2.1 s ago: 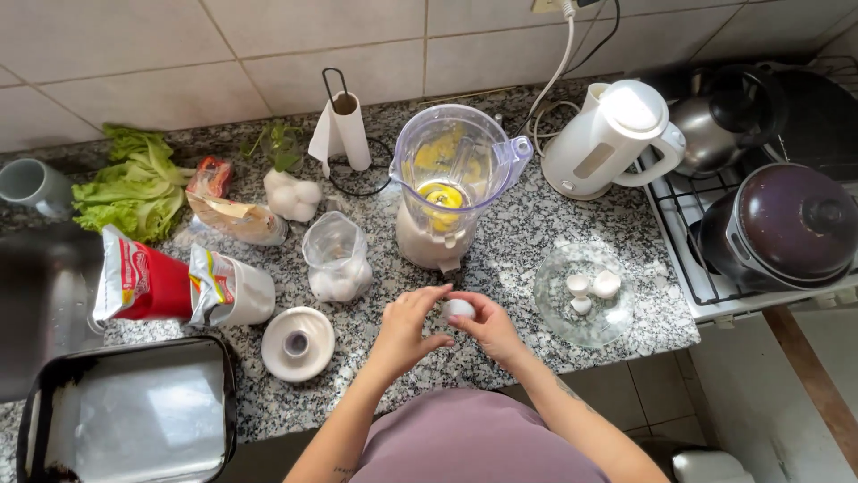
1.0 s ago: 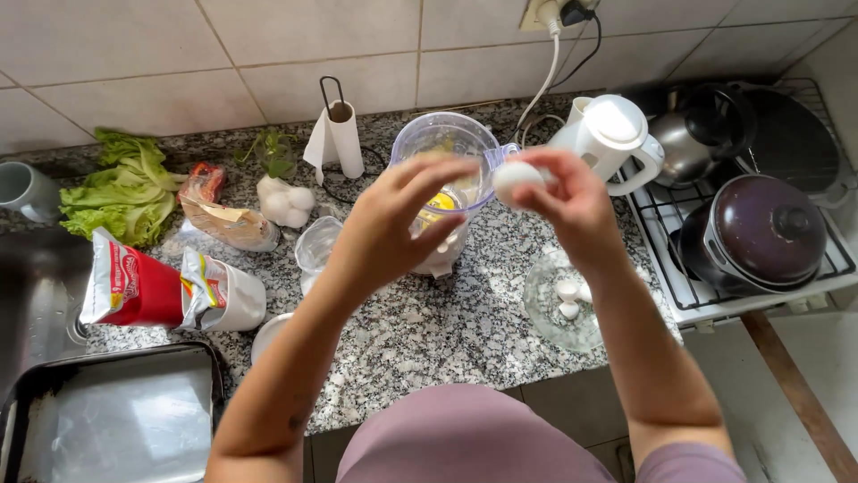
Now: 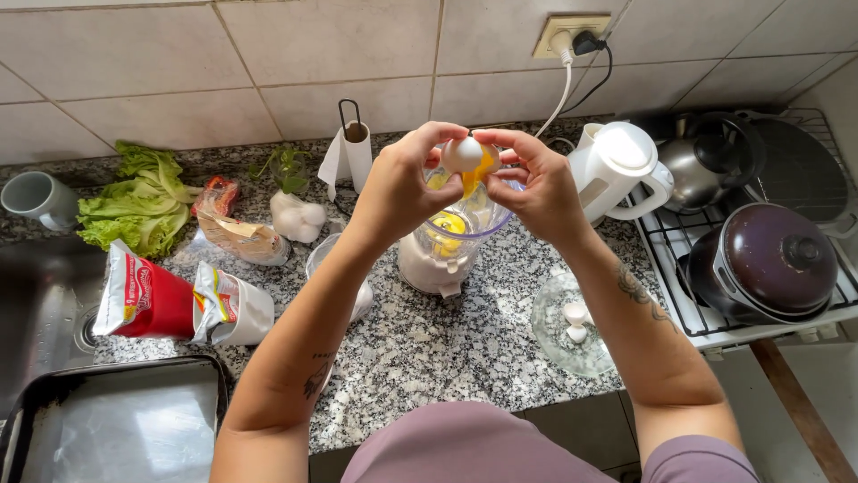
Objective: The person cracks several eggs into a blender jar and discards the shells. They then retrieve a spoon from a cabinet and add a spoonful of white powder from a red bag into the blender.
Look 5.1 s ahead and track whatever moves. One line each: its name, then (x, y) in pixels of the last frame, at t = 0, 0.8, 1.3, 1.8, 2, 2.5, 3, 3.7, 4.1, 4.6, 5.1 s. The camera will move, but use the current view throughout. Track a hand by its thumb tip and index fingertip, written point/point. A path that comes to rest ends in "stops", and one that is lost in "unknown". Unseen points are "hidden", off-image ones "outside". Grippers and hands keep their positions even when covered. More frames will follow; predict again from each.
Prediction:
white egg / its shell: (464, 154) (442, 157) (435, 142) (431, 154) (430, 154) (456, 168) (591, 279) (616, 314) (658, 343) outside outside
clear glass plate: (574, 326) (574, 326) (574, 326) (574, 326) (574, 326) (574, 326) (574, 326) (580, 326) (623, 361) outside outside
cracked white eggshell: (574, 313) (574, 313) (574, 313) (574, 313) (574, 313) (574, 313) (574, 313) (574, 313) (615, 341) outside outside
cracked white eggshell: (590, 315) (590, 315) (590, 315) (590, 315) (590, 315) (590, 315) (590, 315) (590, 315) (657, 375) outside outside
cracked white eggshell: (576, 333) (576, 333) (576, 333) (576, 333) (576, 333) (576, 333) (576, 333) (576, 333) (601, 354) outside outside
left hand: (460, 179)/(463, 133) (446, 178)/(452, 128) (438, 167)/(426, 115) (434, 170)/(422, 129) (433, 168)/(421, 128) (460, 184)/(448, 139) (593, 295)/(618, 251) (559, 338)/(578, 295) (586, 354)/(597, 326) outside/(705, 471) (740, 479)/(729, 470)
right hand: (480, 180)/(479, 136) (504, 179)/(508, 138) (512, 174)/(522, 133) (502, 170)/(516, 139) (500, 168)/(513, 138) (507, 176)/(522, 137) (597, 304)/(637, 227) (616, 363)/(621, 360) (645, 415)/(653, 398) outside outside

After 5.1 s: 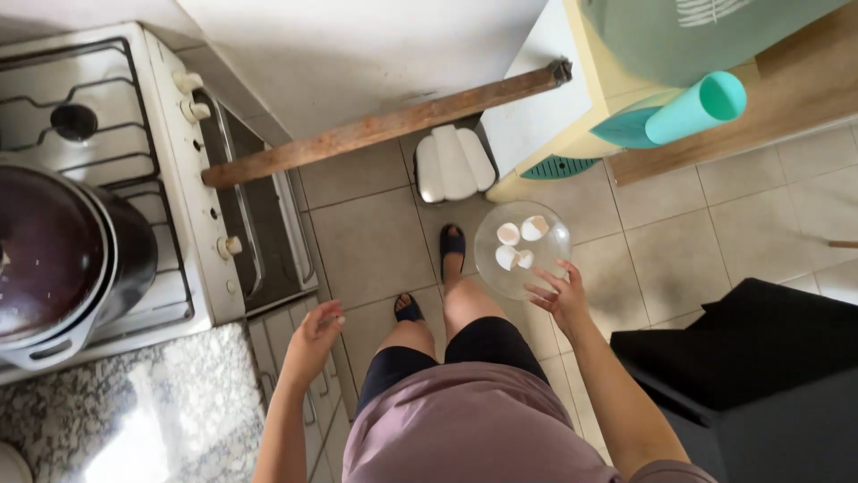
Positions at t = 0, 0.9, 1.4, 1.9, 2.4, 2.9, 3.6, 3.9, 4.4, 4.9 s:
white egg / its shell: (534, 228) (483, 140) hidden hidden hidden hidden hidden hidden hidden hidden
clear glass plate: (521, 250) (492, 175) (480, 178) (381, 308) outside outside outside outside outside outside
cracked white eggshell: (508, 233) (469, 150) hidden hidden hidden hidden hidden hidden hidden hidden
cracked white eggshell: (526, 258) (480, 153) hidden hidden hidden hidden hidden hidden hidden hidden
left hand: (340, 320)/(341, 305) (355, 284)/(354, 283) (357, 305)/(357, 301) (410, 410)/(388, 401) outside outside outside outside outside outside
right hand: (548, 277)/(556, 264) (520, 180)/(523, 177) (510, 189)/(514, 170) (413, 274)/(384, 264) outside outside outside outside outside outside

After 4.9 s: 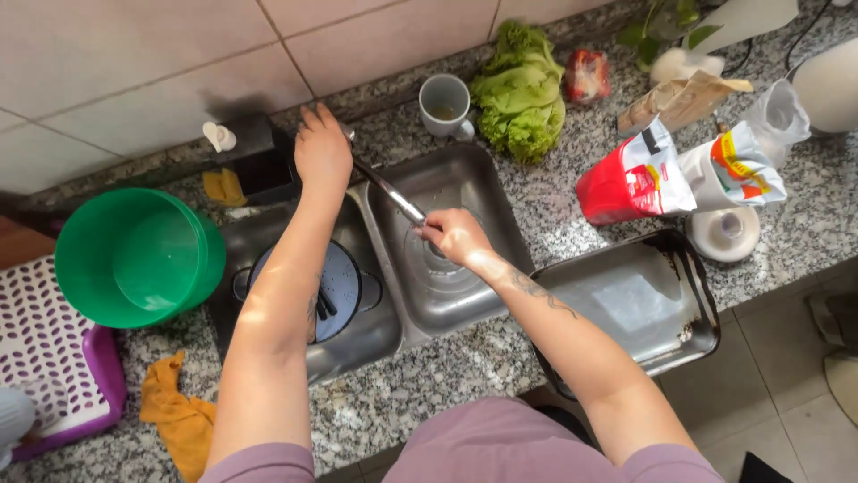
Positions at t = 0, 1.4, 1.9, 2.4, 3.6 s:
left hand: (339, 139)/(318, 111) (349, 188)/(362, 142) (392, 324)/(388, 355) (411, 441)/(397, 449) outside
right hand: (417, 236)/(419, 237) (443, 326)/(438, 326) (612, 348)/(602, 318) (690, 417)/(690, 412) outside

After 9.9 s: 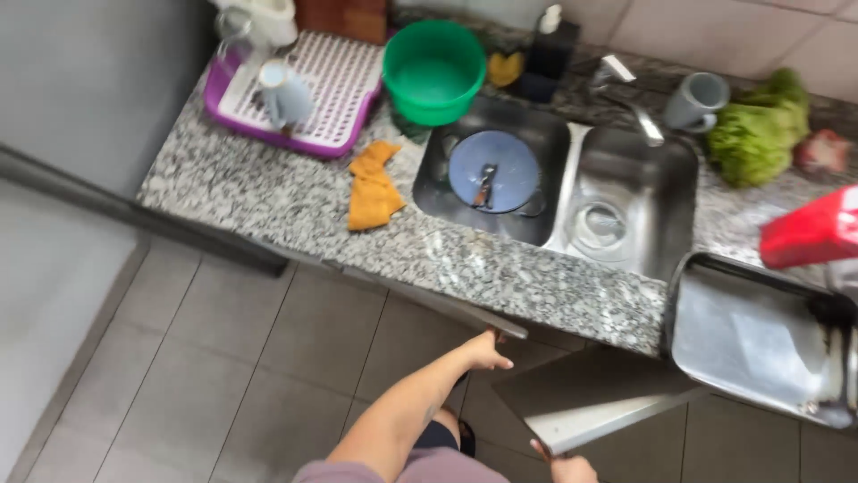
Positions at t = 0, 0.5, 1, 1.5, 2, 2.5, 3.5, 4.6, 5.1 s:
white cabinet door: (597, 400) (585, 347) hidden hidden hidden hidden hidden hidden hidden
wooden-handled spoon: hidden (263, 114) (263, 114) (263, 114) (250, 115) (432, 198) outside outside outside
red and silver bag: (811, 228) (811, 228) (811, 228) (811, 228) (811, 228) (811, 228) (811, 228) (814, 217) outside
left hand: (514, 365)/(501, 338) (505, 344)/(490, 346) (437, 339)/(442, 341) (265, 128)/(268, 130) (263, 121)/(257, 122) (420, 214)/(420, 206) outside outside outside
right hand: (535, 433)/(577, 461) (517, 340)/(533, 338) (517, 389)/(525, 392) (525, 396)/(530, 399) (470, 349)/(476, 351) (498, 268)/(488, 261) outside outside outside

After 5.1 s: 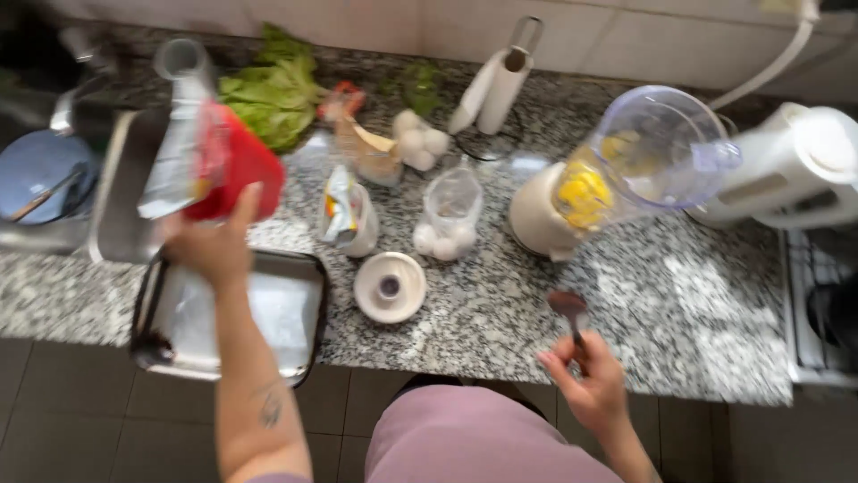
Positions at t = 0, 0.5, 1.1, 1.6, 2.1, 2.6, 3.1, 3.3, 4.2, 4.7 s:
wooden-handled spoon: (574, 326) (541, 241) (519, 253) (502, 262) (594, 230) (769, 167) (757, 135) (752, 135) stops
red and silver bag: (219, 161) (442, 286) (558, 333) (472, 360) (380, 290) (502, 157) (510, 152) (513, 147) (516, 140) (510, 146)
left hand: (252, 185)/(194, 184) (479, 410)/(425, 295) (647, 360)/(662, 360) (513, 328)/(506, 298) (476, 308)/(474, 264) (529, 228)/(496, 142) (539, 219)/(526, 121) (542, 218)/(530, 115) (549, 205)/(548, 103) (535, 212)/(519, 117)
right hand: (542, 358)/(565, 364) (549, 312)/(488, 281) (566, 276)/(511, 272) (536, 288)/(512, 287) (620, 272)/(594, 273) (822, 155)/(807, 155) (825, 110)/(801, 126) (815, 112)/(794, 125) stops

